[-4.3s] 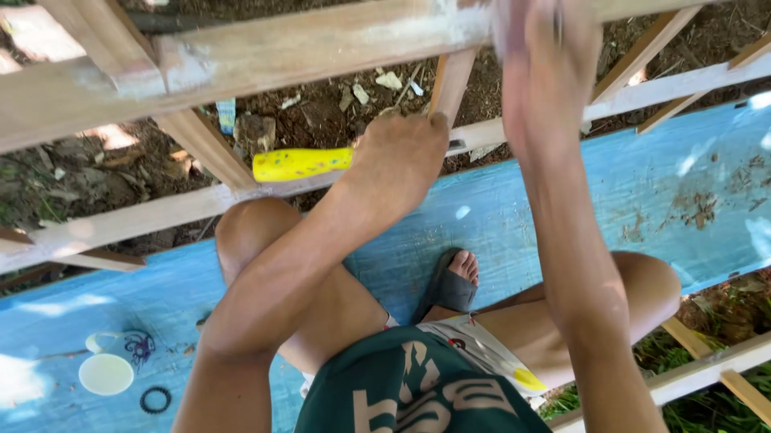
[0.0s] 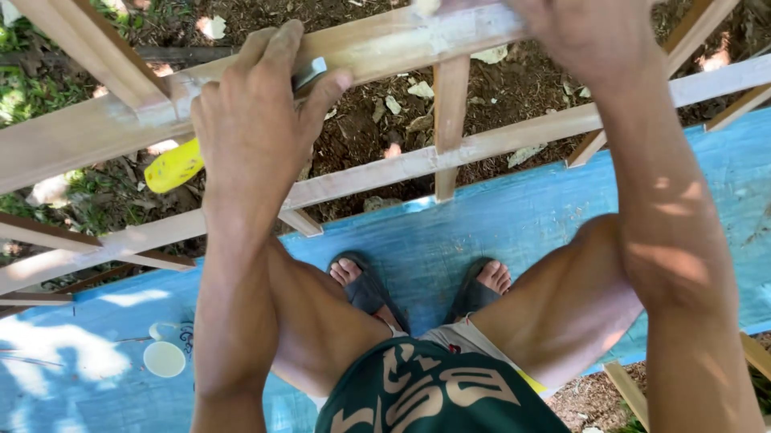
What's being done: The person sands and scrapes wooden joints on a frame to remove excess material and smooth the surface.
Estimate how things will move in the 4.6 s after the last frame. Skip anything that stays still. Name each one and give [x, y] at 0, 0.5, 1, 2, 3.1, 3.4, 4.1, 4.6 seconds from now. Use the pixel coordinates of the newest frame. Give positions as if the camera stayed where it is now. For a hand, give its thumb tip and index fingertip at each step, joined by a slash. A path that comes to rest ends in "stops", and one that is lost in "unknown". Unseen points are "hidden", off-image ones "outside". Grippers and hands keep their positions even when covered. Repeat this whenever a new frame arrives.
yellow-handled scraper: [227, 130] [230, 121] [254, 118] [518, 180] [496, 124] [454, 128] [357, 200] [371, 213]
folded piece of sandpaper: [458, 5] outside outside [598, 63] hidden hidden [221, 385] [225, 363]
left hand: [353, 72]/[292, 24] [355, 80]/[307, 41] [368, 75]/[338, 20] [576, 68]/[576, 121] unknown

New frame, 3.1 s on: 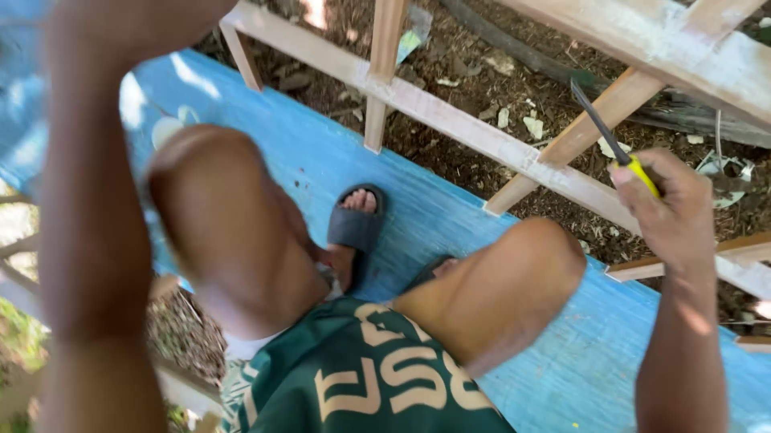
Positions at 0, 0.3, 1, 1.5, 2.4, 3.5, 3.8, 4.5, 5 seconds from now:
yellow-handled scraper: [625, 161] [588, 138] [451, 135] [444, 161] [423, 138] [385, 151] [382, 144] [377, 147] [367, 148]
folded piece of sandpaper: hidden hidden [197, 195] [213, 184] hidden hidden hidden hidden hidden
right hand: [616, 175]/[616, 176] [574, 144]/[573, 145] [446, 152]/[461, 137] [440, 172]/[449, 158] [425, 147]/[427, 134] [393, 138]/[374, 157] [395, 137]/[366, 141] [375, 146]/[396, 124] [375, 140]/[364, 124]

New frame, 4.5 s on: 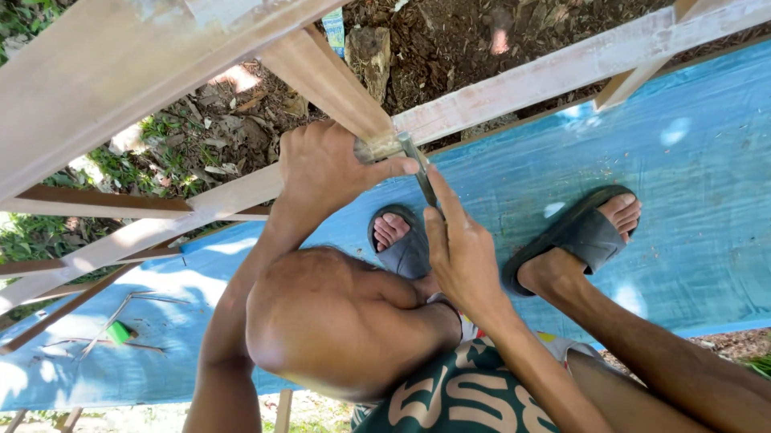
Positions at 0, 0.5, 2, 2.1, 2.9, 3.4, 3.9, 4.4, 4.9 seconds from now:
yellow-handled scraper: [435, 209] [424, 218] [427, 207] [428, 205] [435, 201] [438, 194] stops
left hand: [414, 166]/[352, 153] [406, 165]/[350, 155] [418, 165]/[361, 141] [419, 163]/[366, 137] [420, 165]/[362, 141] [417, 160]/[365, 141] [417, 163]/[357, 147] [417, 164]/[355, 147] [416, 161]/[363, 142]
right hand: [432, 211]/[428, 164] [424, 203]/[396, 195] [419, 190]/[394, 195] [424, 190]/[395, 190] [431, 191]/[407, 181] [435, 187]/[410, 185] [429, 191]/[406, 180] [433, 187]/[410, 184] [432, 185]/[407, 180]

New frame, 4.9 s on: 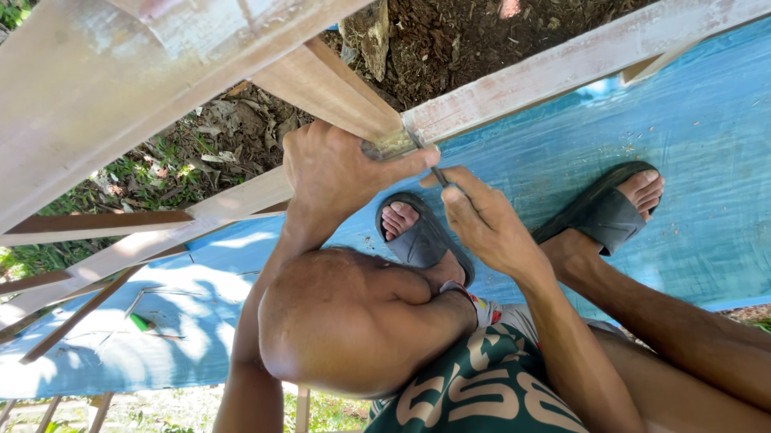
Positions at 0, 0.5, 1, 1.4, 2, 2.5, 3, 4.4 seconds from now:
yellow-handled scraper: [454, 200] [461, 201] [455, 203] [463, 203] [465, 204] [456, 207] [446, 218] [455, 212]
left hand: [432, 167]/[372, 146] [436, 170]/[373, 147] [433, 162]/[373, 142] [435, 172]/[377, 142] [436, 170]/[373, 140] [435, 159]/[371, 149] [430, 153]/[364, 149] [432, 155]/[358, 153]
right hand: [450, 191]/[423, 186] [456, 193]/[426, 187] [454, 194]/[421, 189] [462, 197]/[429, 196] [461, 198]/[430, 196] [450, 196]/[428, 194] [437, 205]/[412, 199] [447, 207]/[422, 201]

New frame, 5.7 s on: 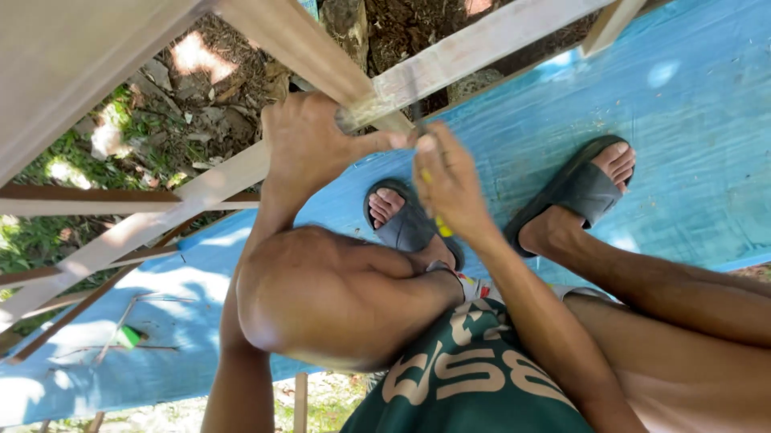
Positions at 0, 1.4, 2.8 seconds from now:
yellow-handled scraper: [426, 162] [473, 126] [495, 101]
left hand: [403, 144]/[343, 129] [447, 192]/[432, 156] [423, 148]/[420, 108]
right hand: [432, 141]/[407, 148] [476, 133]/[490, 142] [495, 108]/[492, 89]

